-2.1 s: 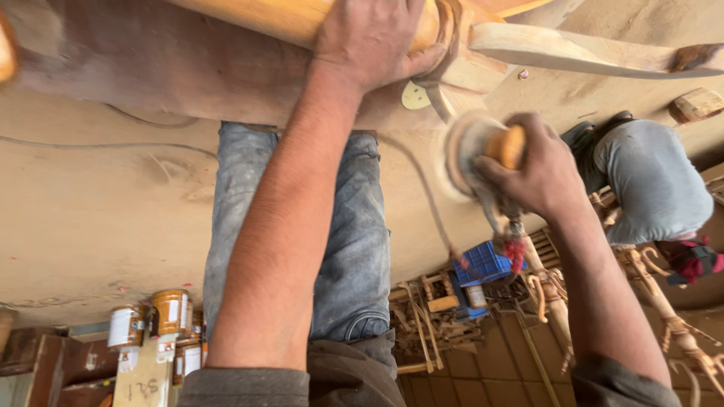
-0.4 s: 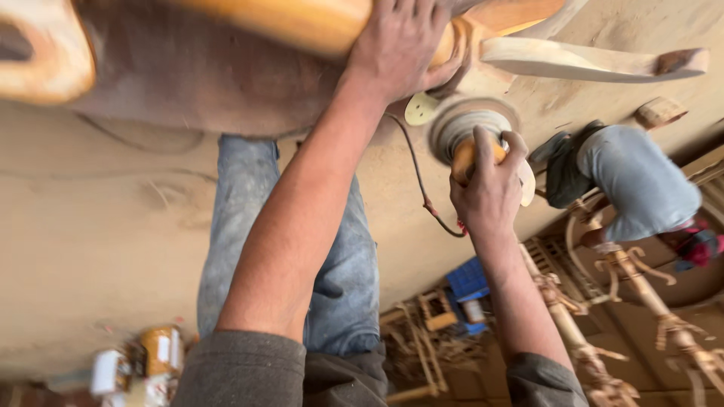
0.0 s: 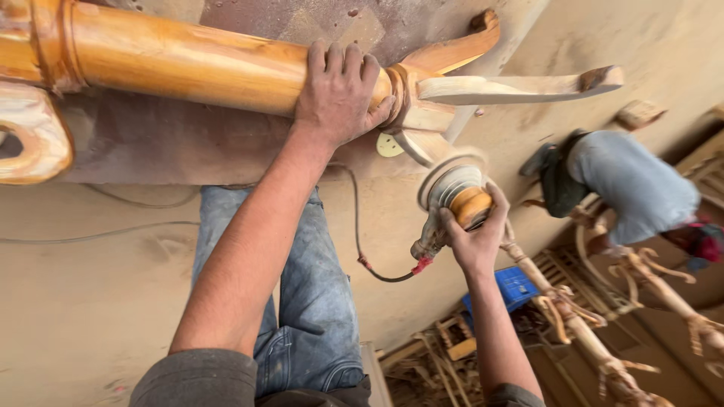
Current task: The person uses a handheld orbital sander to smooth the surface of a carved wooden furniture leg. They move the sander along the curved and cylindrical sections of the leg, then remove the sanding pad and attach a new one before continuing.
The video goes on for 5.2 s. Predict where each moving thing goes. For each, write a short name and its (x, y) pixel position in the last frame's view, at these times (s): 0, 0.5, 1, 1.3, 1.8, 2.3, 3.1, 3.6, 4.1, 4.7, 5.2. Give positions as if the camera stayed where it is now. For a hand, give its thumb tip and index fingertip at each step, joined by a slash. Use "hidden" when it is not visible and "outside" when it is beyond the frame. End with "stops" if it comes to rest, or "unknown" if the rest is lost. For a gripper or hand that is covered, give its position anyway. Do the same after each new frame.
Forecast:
orbital sander with orange grip: (459, 199) (469, 152) (451, 140) (442, 135) (426, 136) (479, 182) (441, 133) (462, 135) (508, 139) (398, 121) (361, 56)
left hand: (391, 102)/(359, 61) (353, 84)/(316, 48) (354, 77)/(322, 46) (353, 73)/(323, 45) (354, 68)/(323, 39) (347, 70)/(321, 42) (360, 62)/(325, 54) unknown
right hand: (441, 211)/(489, 183) (465, 154)/(501, 124) (445, 143)/(482, 108) (441, 141)/(475, 97) (432, 151)/(443, 96) (480, 194)/(504, 155) (432, 152)/(444, 144) (456, 150)/(453, 151) (492, 166)/(530, 148) (383, 161)/(402, 106) (372, 57)/(376, 24)

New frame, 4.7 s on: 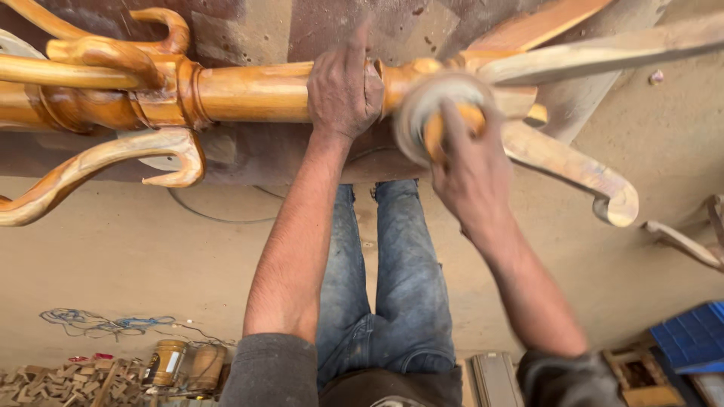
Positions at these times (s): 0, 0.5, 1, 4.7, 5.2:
orbital sander with orange grip: (443, 119) (420, 53) (431, 72) (433, 37) (421, 92)
left hand: (368, 75)/(364, 15) (332, 62)/(318, 18) (339, 62)/(329, 67) (379, 53)/(346, 2) unknown
right hand: (436, 162)/(441, 103) (428, 53)/(433, 16) (425, 60)/(448, 49) (439, 41)/outside (419, 106)/(453, 54)

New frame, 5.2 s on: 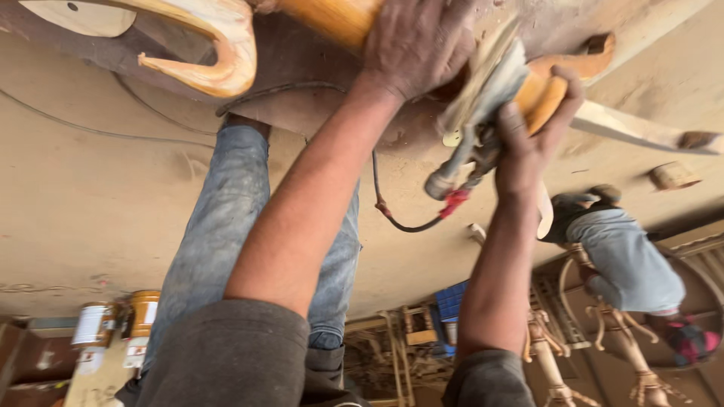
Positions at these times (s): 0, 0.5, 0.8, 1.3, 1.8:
orbital sander with orange grip: (507, 93) (398, 148) (407, 141) (422, 140) (485, 85)
right hand: (502, 106)/(554, 75) (398, 155)/(430, 145) (403, 156)/(438, 146) (415, 150)/(456, 141) (484, 93)/(534, 72)

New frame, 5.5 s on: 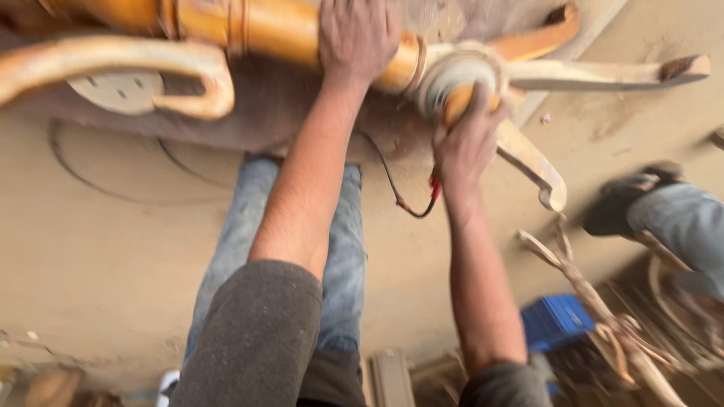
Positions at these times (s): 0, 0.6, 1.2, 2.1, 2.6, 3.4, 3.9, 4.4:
orbital sander with orange grip: (458, 93) (409, 133) (447, 115) (465, 111) (450, 123) (447, 119) (487, 68) (470, 90)
left hand: (387, 1)/outside (367, 7)/outside (464, 192)/(430, 123) (502, 167)/(437, 132) (473, 166)/(429, 126) (473, 151)/(428, 128) (586, 75)/(522, 28) (520, 121)/(497, 79)
right hand: (440, 109)/(482, 76) (385, 148)/(432, 149) (432, 140)/(460, 118) (463, 153)/(444, 135) (447, 163)/(420, 140) (441, 165)/(427, 132) (534, 75)/(533, 36) (492, 120)/(509, 76)

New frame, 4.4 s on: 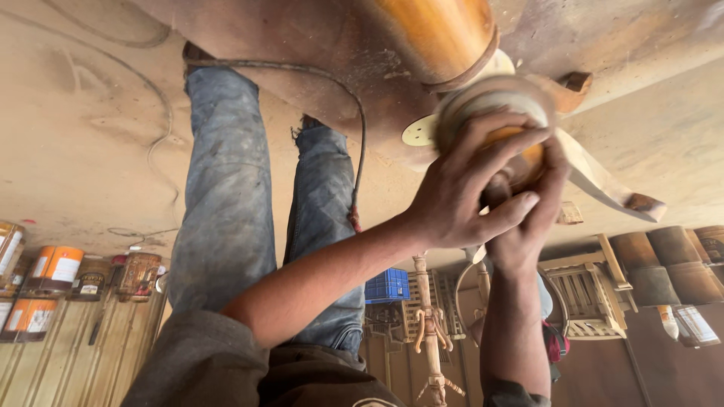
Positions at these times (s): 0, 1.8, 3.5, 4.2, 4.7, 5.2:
orbital sander with orange grip: (498, 130) (530, 116) (505, 143) (532, 135) (552, 129) (495, 261)
left hand: (534, 205)/(535, 140) (592, 88)/(580, 70) (495, 189)/(526, 174) unknown
right hand: (500, 178)/(541, 139) (573, 85)/(581, 69) (489, 191)/(487, 159) unknown

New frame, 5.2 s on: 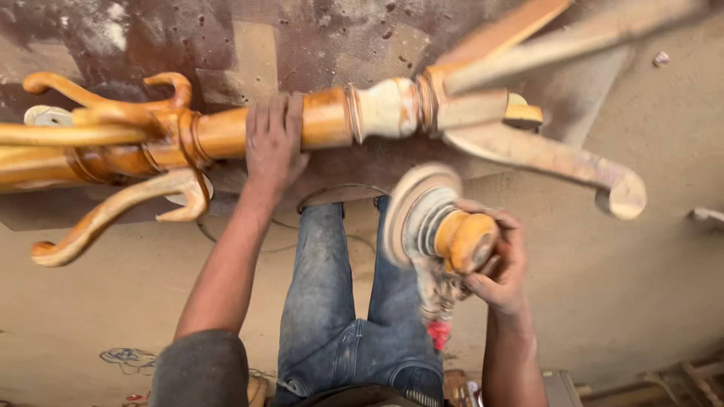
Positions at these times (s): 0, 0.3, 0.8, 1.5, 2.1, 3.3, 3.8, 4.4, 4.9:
orbital sander with orange grip: (439, 228) (415, 198) (386, 172) (373, 172) (389, 183) hidden (446, 88) (424, 182) (440, 81)
right hand: (469, 273)/(487, 203) (427, 237)/(457, 188) (389, 202)/(428, 169) (388, 173)/(388, 161) (392, 183)/(414, 176) unknown

